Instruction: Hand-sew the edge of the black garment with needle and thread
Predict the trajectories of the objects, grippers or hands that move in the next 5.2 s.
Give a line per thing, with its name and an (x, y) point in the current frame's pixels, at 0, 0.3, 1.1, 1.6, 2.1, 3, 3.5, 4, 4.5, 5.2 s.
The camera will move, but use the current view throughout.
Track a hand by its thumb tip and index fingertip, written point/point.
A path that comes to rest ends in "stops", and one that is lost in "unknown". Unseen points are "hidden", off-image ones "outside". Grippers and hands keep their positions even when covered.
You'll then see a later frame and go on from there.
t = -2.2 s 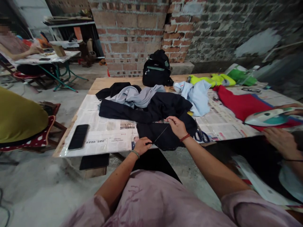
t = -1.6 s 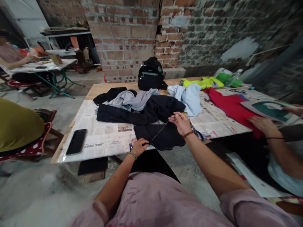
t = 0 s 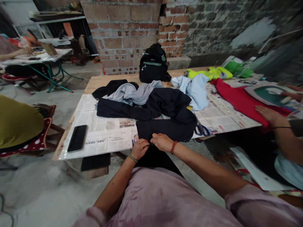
sewing needle with thread: (151, 141) (149, 141) (148, 142) (148, 140) (148, 138) (150, 138) (161, 132) (159, 135) (153, 143) (152, 145)
left hand: (147, 146)/(150, 145) (147, 145)/(150, 145) (146, 144)/(149, 143) (147, 143)/(149, 142) (147, 143)/(150, 142) (148, 142)/(150, 141) (148, 139)/(149, 139) (149, 141)/(149, 139) (149, 141)/(150, 140) (148, 143)/(150, 142)
right hand: (154, 142)/(152, 143) (153, 143)/(152, 145) (153, 143)/(151, 145) (152, 140)/(148, 141) (150, 139)/(148, 139) (151, 136)/(150, 140) (162, 132)/(159, 133) (161, 137)/(158, 134) (157, 146)/(155, 146) (153, 147)/(152, 148)

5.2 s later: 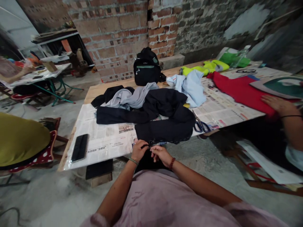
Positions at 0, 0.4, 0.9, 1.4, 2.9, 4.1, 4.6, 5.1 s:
left hand: (147, 146)/(149, 145) (148, 148)/(151, 147) (149, 147)/(150, 146) (149, 148)/(151, 146) (147, 144)/(149, 142) (143, 146)/(142, 141) (150, 151)/(152, 150) (149, 149)/(151, 149)

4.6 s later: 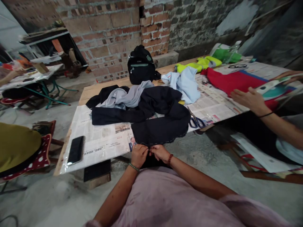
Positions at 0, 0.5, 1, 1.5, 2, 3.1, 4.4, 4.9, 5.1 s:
sewing needle with thread: (149, 148) (149, 148) (153, 151) (168, 154) (178, 150) (174, 134) (144, 146) stops
left hand: (147, 150)/(148, 148) (146, 148)/(148, 148) (147, 150)/(147, 148) (144, 151)/(146, 150) (144, 151)/(146, 150) (141, 145)/(141, 141) stops
right hand: (149, 150)/(150, 152) (149, 149)/(148, 152) (154, 154)/(153, 155) (168, 155)/(169, 156) (178, 151)/(179, 151) (178, 132)/(181, 134) (145, 148)/(145, 151) stops

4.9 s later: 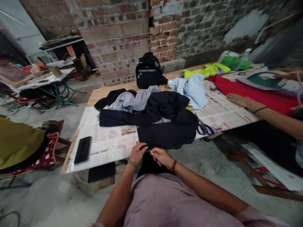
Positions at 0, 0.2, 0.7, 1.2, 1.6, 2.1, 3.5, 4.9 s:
sewing needle with thread: (150, 150) (150, 149) (151, 149) (150, 147) (149, 148) (149, 147) (149, 145) (150, 142)
right hand: (152, 153)/(151, 155) (152, 151)/(151, 152) (152, 151)/(152, 153) (151, 150)/(150, 152) (150, 149)/(149, 152) (150, 148)/(149, 150) (151, 143)/(149, 144) (151, 140)/(151, 140)

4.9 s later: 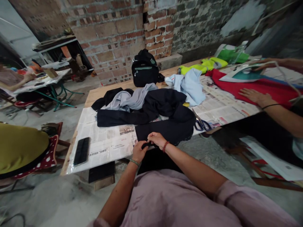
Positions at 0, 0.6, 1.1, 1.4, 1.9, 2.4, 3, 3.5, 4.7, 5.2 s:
sewing needle with thread: (148, 141) (151, 139) (158, 128) (170, 119) (161, 129) (149, 145) (163, 128) (161, 132) (149, 149) (149, 148)
left hand: (147, 146)/(148, 143) (147, 149)/(150, 147) (148, 148)/(149, 146) (148, 148)/(149, 146) (147, 147)/(148, 146) (142, 150)/(146, 149) (145, 151)/(149, 149) (144, 155)/(148, 154) (145, 154)/(149, 153) (146, 154)/(150, 153)
right hand: (148, 139)/(148, 139) (150, 136)/(149, 136) (159, 125)/(159, 125) (171, 117)/(171, 117) (163, 130)/(161, 128) (153, 145)/(148, 146) (165, 129)/(162, 128) (162, 133)/(160, 132) (153, 150)/(150, 153) (151, 150)/(148, 150)

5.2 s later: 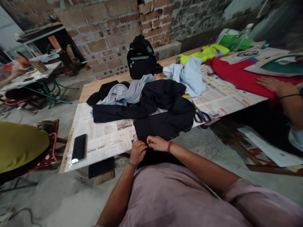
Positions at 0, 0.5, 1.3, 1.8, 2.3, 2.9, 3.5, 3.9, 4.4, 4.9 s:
left hand: (145, 149)/(148, 148) (145, 149)/(149, 148) (145, 148)/(148, 147) (145, 147)/(148, 146) (145, 145)/(147, 144) (144, 143)/(147, 141) stops
right hand: (150, 145)/(147, 145) (150, 139)/(148, 141) (150, 141)/(149, 143) (147, 141)/(147, 143) (146, 138)/(148, 142) (148, 136)/(148, 141) (147, 137)/(148, 139) (149, 135)/(148, 138) stops

